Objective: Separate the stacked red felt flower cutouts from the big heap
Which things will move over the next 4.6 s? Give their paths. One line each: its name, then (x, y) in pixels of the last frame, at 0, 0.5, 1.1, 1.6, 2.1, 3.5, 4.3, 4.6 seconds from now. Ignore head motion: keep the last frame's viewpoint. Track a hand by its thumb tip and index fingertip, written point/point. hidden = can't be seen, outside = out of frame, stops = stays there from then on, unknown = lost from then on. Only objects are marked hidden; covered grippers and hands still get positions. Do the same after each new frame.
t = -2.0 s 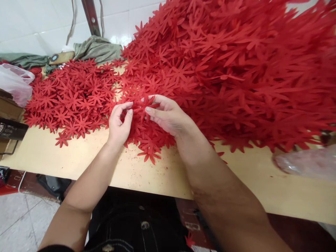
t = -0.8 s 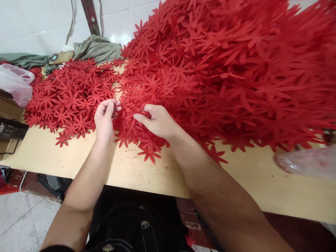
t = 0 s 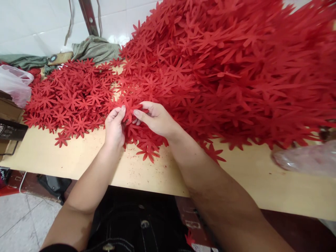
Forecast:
red felt flower cutout stack: (129, 109) (124, 108) (130, 111) (135, 110) (140, 109) (124, 101) hidden hidden
left hand: (126, 106)/(124, 115) (128, 107)/(124, 110) (132, 106)/(128, 119) (137, 107)/(133, 118) (141, 112)/(138, 110) (122, 105)/(117, 96) (138, 113)/(138, 104) (146, 115)/(145, 107)
right hand: (129, 113)/(133, 116) (149, 93)/(153, 97) (127, 118)/(133, 114) (133, 107)/(136, 110) (150, 93)/(152, 99) (135, 111)/(142, 90) (148, 97)/(147, 87) (141, 101)/(139, 94)

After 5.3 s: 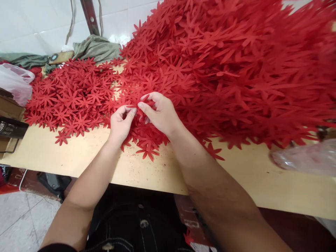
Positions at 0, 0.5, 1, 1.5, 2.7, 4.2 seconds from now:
red felt flower cutout stack: (138, 104) (130, 104) (134, 104) (137, 104) (132, 104) (131, 104)
left hand: (140, 108)/(137, 112) (126, 104)/(125, 110) (131, 106)/(129, 110) (134, 105)/(132, 111) (127, 106)/(123, 108) (129, 106)/(125, 108)
right hand: (135, 104)/(141, 102) (150, 99)/(151, 92) (152, 100)/(152, 95) (143, 104)/(148, 97) (138, 106)/(144, 103) (135, 104)/(137, 110)

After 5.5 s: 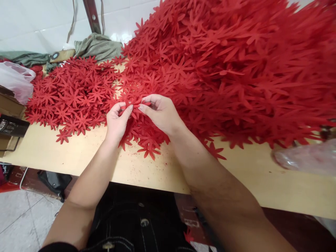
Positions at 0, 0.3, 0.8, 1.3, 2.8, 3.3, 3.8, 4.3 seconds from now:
red felt flower cutout stack: (135, 104) (135, 103) (137, 103) (140, 103) (143, 107) (136, 102) (140, 104) (141, 104)
left hand: (135, 105)/(130, 107) (133, 104)/(129, 107) (137, 107)/(132, 108) (138, 105)/(131, 109) (142, 110)/(137, 111) (128, 104)/(122, 110) (137, 111)/(131, 109) (136, 109)/(133, 109)
right hand: (135, 107)/(139, 106) (137, 104)/(141, 105) (137, 106)/(141, 104) (148, 97)/(154, 98) (139, 105)/(149, 113) (156, 87)/(163, 98) (148, 91)/(146, 103) (144, 96)/(150, 107)

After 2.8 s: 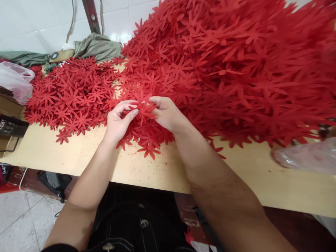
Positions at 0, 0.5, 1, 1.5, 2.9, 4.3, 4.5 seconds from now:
red felt flower cutout stack: (143, 107) (136, 102) (140, 104) (141, 104) (135, 103) (128, 102) (133, 103)
left hand: (142, 110)/(137, 111) (128, 103)/(122, 110) (137, 110)/(131, 108) (136, 109)/(133, 109) (135, 106)/(130, 108) (126, 101)/(120, 108) (131, 102)/(126, 110)
right hand: (139, 105)/(149, 112) (156, 87)/(163, 98) (148, 90)/(146, 103) (144, 95)/(150, 107) (137, 101)/(137, 103) (176, 78)/(176, 88) (165, 84)/(173, 77)

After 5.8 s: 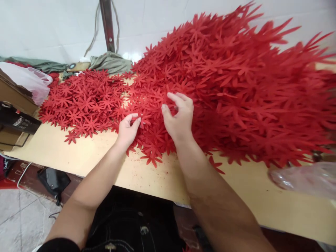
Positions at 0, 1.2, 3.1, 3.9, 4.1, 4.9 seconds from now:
red felt flower cutout stack: hidden hidden hidden (148, 108) (156, 114) hidden
left hand: (141, 118)/(140, 117) (148, 114)/(145, 122) (108, 96)/(105, 97) (153, 113)/(152, 117) (165, 115)/(166, 115) (137, 110)/(142, 102)
right hand: (162, 105)/(168, 94) (150, 113)/(153, 116) (138, 122)/(139, 112) (152, 109)/(148, 100) (163, 101)/(153, 98) (147, 121)/(140, 109)

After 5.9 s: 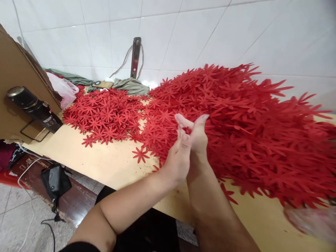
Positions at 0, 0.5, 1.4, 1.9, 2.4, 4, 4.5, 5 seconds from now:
red felt flower cutout stack: (187, 130) (179, 143) hidden hidden hidden hidden hidden hidden
left hand: (185, 132)/(187, 124) (169, 125)/(183, 115) (182, 119)/(206, 106) unknown
right hand: (206, 115)/(174, 117) (202, 134)/(178, 116) (207, 121)/(187, 103) unknown

